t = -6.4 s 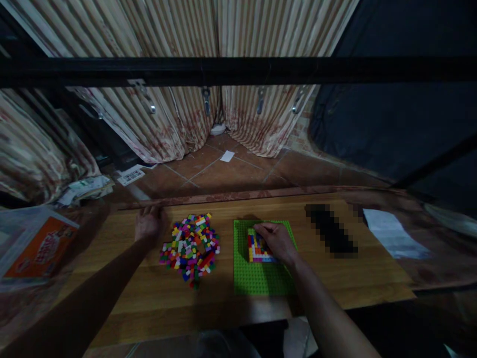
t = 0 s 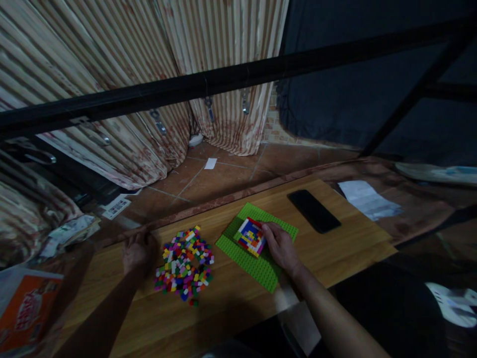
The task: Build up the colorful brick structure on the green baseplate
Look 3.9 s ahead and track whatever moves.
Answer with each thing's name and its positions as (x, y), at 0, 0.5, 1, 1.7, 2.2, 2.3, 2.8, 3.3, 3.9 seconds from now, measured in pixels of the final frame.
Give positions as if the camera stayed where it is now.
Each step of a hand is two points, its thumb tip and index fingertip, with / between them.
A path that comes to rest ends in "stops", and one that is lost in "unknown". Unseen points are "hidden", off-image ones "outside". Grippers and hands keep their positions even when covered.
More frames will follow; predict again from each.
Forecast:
small red brick: (192, 301) (192, 301) (192, 301) (192, 301) (193, 309) (194, 310) (217, 277) (214, 263) hidden
right hand: (264, 226)/(255, 226) (258, 219)/(254, 230) (260, 219)/(255, 231) (214, 289)/(210, 285) (193, 306)/(192, 306) (196, 303)/(194, 305) (222, 279)/(214, 277) (220, 270)/(211, 267) (228, 264)/(222, 262)

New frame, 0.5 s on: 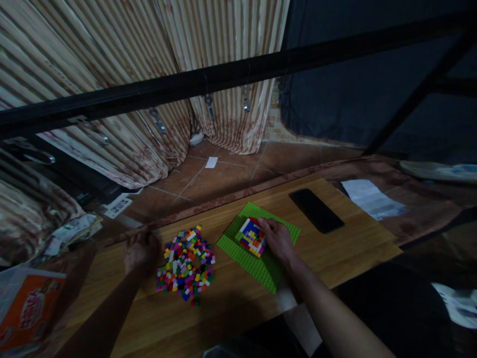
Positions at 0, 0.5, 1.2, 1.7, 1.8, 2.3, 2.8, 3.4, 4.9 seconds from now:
small red brick: (193, 302) (193, 302) (193, 302) (194, 309) (195, 310) (218, 277) (215, 263) hidden (250, 220)
right hand: (259, 218)/(255, 229) (261, 219)/(256, 231) (215, 290)/(210, 285) (195, 306)/(193, 306) (197, 303)/(195, 305) (223, 280)/(215, 277) (221, 270)/(212, 267) (228, 265)/(223, 262) (247, 223)/(249, 216)

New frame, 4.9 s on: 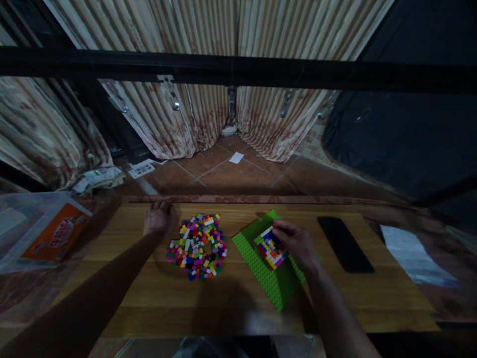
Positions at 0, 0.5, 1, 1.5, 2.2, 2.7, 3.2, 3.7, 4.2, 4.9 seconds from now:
small dark red brick: hidden hidden hidden hidden (222, 270) (263, 254) (275, 232) stops
right hand: (273, 229)/(273, 223) (270, 229)/(272, 224) (298, 239)/(296, 238) (232, 274)/(225, 271) (227, 271)/(220, 273) (265, 260)/(262, 256) (278, 234)/(274, 232) (274, 232)/(270, 232) (276, 234)/(271, 230) (275, 230)/(277, 225)

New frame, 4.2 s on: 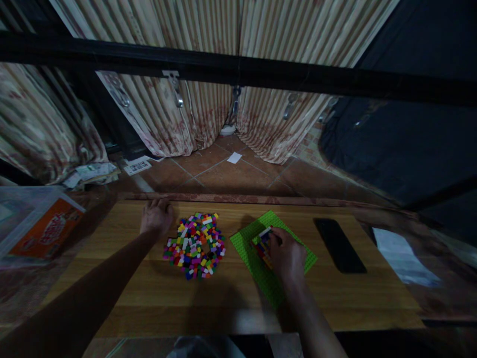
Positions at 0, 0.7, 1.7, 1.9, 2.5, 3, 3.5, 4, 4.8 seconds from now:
right hand: (274, 234)/(269, 230) (273, 230)/(275, 225) (282, 229)/(277, 228) (300, 239)/(294, 237) (232, 268)/(224, 264) (215, 272)/(209, 273) (217, 271)/(212, 271) (227, 249)/(221, 249) (229, 249)/(223, 250)

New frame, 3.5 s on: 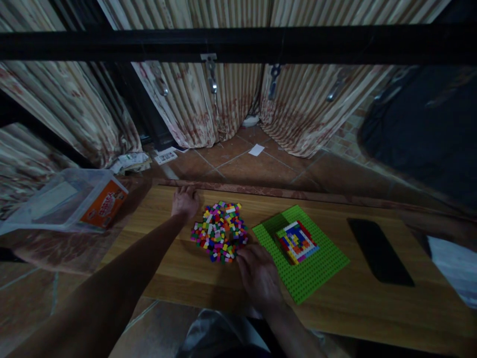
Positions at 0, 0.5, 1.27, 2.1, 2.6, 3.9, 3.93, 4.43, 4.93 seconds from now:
small toy brick: hidden hidden hidden hidden (247, 243) (304, 225) stops
right hand: (240, 257)/(235, 256) (250, 238)/(244, 237) (252, 238)/(245, 238) (256, 258)/(248, 260) (252, 250)/(246, 243) (306, 230)/(299, 219) (306, 229)/(299, 218) (300, 225)/(301, 221) (298, 226)/(298, 224)

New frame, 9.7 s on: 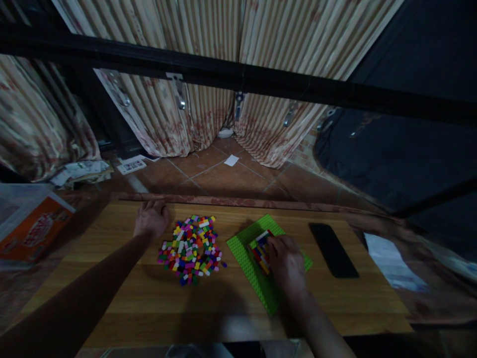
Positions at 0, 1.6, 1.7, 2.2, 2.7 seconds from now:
small purple brick: (224, 265) (249, 261) (259, 253) (261, 242) (262, 239)
right hand: (271, 243)/(266, 245) (253, 266)/(247, 261) (263, 261)/(258, 255) (266, 245)/(260, 240) (265, 244)/(259, 238)

